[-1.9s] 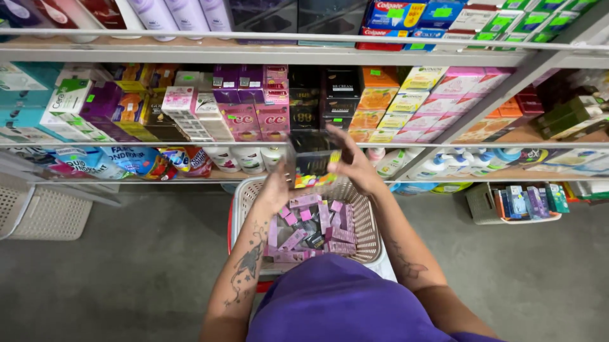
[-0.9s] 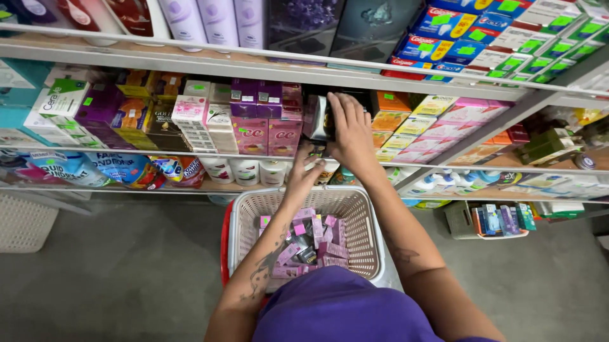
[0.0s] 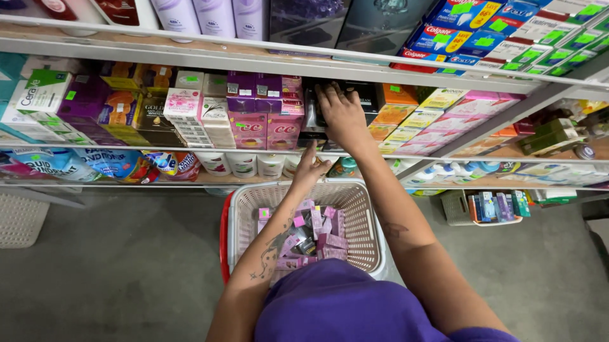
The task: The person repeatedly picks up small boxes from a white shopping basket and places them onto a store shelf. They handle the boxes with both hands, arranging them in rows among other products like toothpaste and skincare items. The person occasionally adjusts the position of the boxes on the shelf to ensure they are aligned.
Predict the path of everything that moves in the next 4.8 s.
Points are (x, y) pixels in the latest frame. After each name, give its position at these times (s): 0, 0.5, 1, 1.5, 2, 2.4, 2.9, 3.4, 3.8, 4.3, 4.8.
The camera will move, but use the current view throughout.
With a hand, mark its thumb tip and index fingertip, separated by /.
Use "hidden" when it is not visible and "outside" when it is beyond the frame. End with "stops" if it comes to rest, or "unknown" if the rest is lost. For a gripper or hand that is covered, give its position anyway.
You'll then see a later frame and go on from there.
black 88 cream box: (316, 112) (315, 113) (314, 109) (317, 102) (323, 105) (322, 99) (318, 107) hidden hidden hidden hidden
black 88 cream box: (305, 245) (305, 245) (305, 245) (305, 245) (305, 245) (305, 245) (305, 245) (305, 245) (305, 245) (299, 222) (296, 221)
left hand: (330, 163)/(316, 140) (335, 167)/(321, 141) (323, 166)/(306, 141) (315, 128)/(321, 107) (323, 104)/(322, 96) (325, 120)/(322, 105) (310, 138)/(311, 120) (314, 154)/(314, 134) (283, 248)/(280, 246) (306, 262)/(298, 255) (303, 261)/(293, 251)
right hand: (331, 120)/(320, 86) (320, 121)/(312, 94) (318, 126)/(315, 106) (319, 152)/(312, 144) (319, 150)/(313, 134) (316, 158)/(318, 143) (331, 158)/(328, 125) (325, 161)/(327, 131) (316, 236)/(311, 234) (295, 232)/(300, 220) (291, 232)/(305, 210)

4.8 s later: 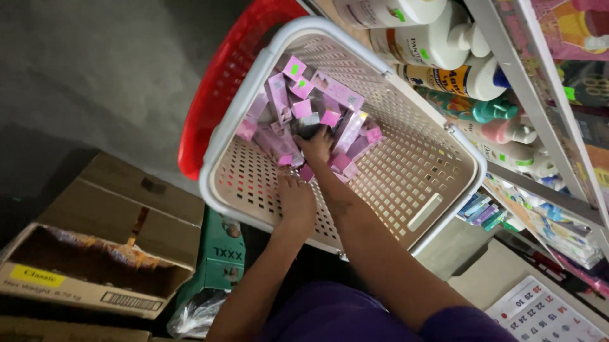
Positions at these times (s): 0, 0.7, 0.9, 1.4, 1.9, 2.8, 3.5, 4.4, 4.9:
black 88 cream box: (308, 125) (309, 133) (309, 135) (301, 124) (304, 126) (216, 165) (225, 156) outside outside
left hand: (306, 205)/(298, 181) (307, 169)/(275, 128) (319, 166)/(297, 112) (320, 148)/(283, 101) (304, 125)/(280, 96) (160, 196)/(195, 157) (182, 172)/(203, 149) outside outside
right hand: (294, 137)/(329, 121) (325, 145)/(311, 138) (334, 142)/(311, 137) (306, 140)/(317, 120) (313, 130)/(308, 125) (334, 126)/(342, 109) (326, 169)/(352, 139) outside outside

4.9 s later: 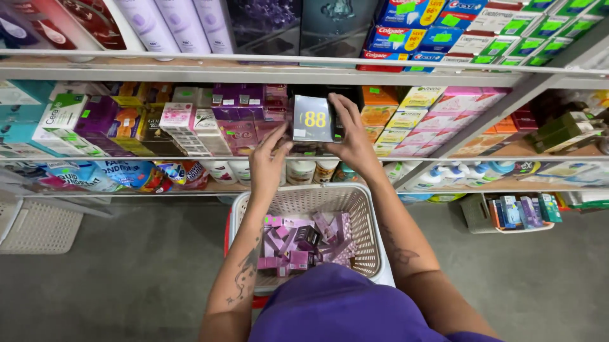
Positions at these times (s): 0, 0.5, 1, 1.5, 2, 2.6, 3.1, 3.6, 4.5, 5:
black 88 cream box: (312, 120) (312, 108) (314, 118) (313, 133) (300, 151) (317, 111) (308, 109) (312, 102) (311, 100) (310, 97)
left hand: (292, 146)/(285, 124) (289, 126)/(286, 112) (289, 131)/(285, 120) (302, 146)/(291, 117) (298, 146)/(324, 150) (286, 129)/(286, 113) (298, 133)/(285, 105) (298, 117)/(290, 99) (298, 122)/(303, 101) (301, 118)/(307, 99)
right hand: (323, 149)/(330, 96) (320, 129)/(339, 87) (323, 128)/(339, 93) (347, 121)/(335, 113) (328, 156)/(317, 118) (325, 141)/(343, 86) (323, 134)/(330, 85) (324, 124)/(337, 82) (320, 122)/(319, 97) (321, 117)/(316, 98)

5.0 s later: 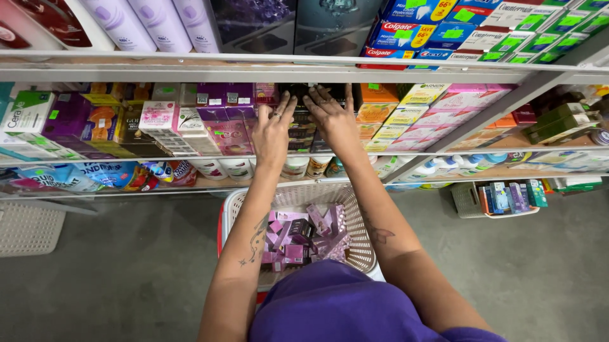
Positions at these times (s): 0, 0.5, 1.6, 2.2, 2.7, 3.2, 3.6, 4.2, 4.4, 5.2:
black BB cream box: (300, 229) (300, 229) (300, 229) (302, 226) (294, 217) (280, 179) (274, 180) (279, 162) (292, 145) (330, 114)
left hand: (290, 118)/(295, 98) (285, 122)/(294, 95) (273, 232)/(271, 231) (274, 244)/(271, 246) (287, 227)/(271, 195) (271, 215)/(244, 158) (252, 191)/(244, 165) (272, 196)/(251, 159) (288, 176)/(262, 139) (320, 131)/(303, 97)
right hand: (311, 116)/(305, 97) (345, 132)/(337, 110) (312, 223)/(310, 219) (291, 231)/(298, 210) (287, 198)/(286, 189) (291, 207)/(292, 149) (289, 185)/(278, 156) (292, 188)/(297, 142) (304, 172)/(314, 137) (350, 131)/(356, 117)

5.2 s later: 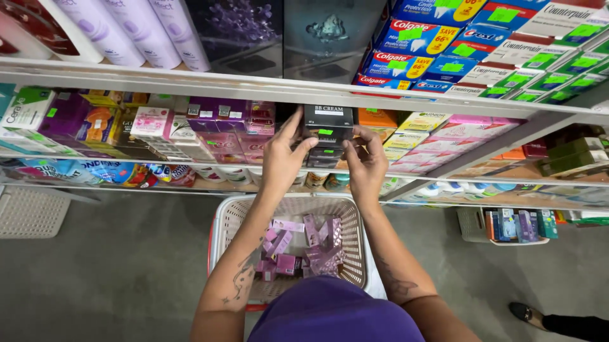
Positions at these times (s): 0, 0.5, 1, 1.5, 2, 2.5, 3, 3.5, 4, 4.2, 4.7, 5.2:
black BB cream box: (328, 123) (326, 105) (325, 114) (325, 115) (336, 115) (335, 112) (330, 118) stops
black BB cream box: hidden hidden hidden hidden hidden hidden hidden hidden hidden hidden (285, 244) (256, 213)
left hand: (316, 141)/(300, 107) (313, 102)/(309, 90) (307, 97)/(307, 94) (308, 101)/(309, 96) (329, 96)/(312, 88) (326, 90)/(310, 87) (314, 96)/(300, 90) (283, 178)/(275, 176) (284, 277)/(279, 274) (286, 276)/(285, 275) (263, 265)/(255, 255) (232, 210)/(240, 201)
right hand: (346, 143)/(353, 129) (338, 128)/(351, 95) (331, 134)/(341, 96) (331, 138)/(339, 101) (328, 161)/(316, 134) (329, 162)/(318, 131) (333, 162)/(325, 130) (314, 187)/(302, 169) (301, 257)/(297, 246) (294, 266)/(289, 241) (284, 234)/(287, 230) (286, 201)/(284, 211)

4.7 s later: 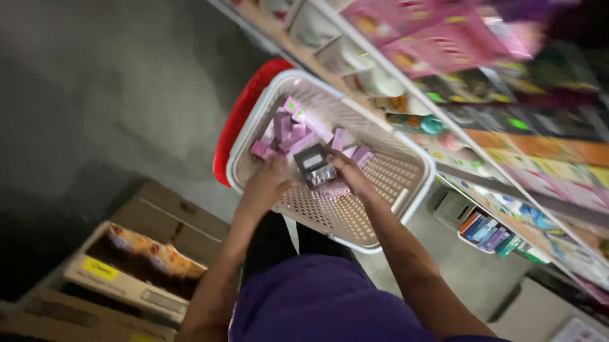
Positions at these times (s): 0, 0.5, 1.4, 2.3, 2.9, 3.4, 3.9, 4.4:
black BB cream box: (315, 165) (345, 141) (481, 165) outside outside outside (601, 134) (601, 134)
left hand: (291, 185)/(286, 167) (346, 141)/(344, 120) (456, 222)/(510, 146) (590, 164)/outside (604, 130)/outside (589, 133)/outside (550, 149)/(561, 137) (542, 148)/(535, 142)
right hand: (328, 160)/(325, 151) (400, 156)/(371, 156) (467, 215)/(489, 176) outside outside outside (575, 195)/(573, 204) (541, 170)/(534, 150)

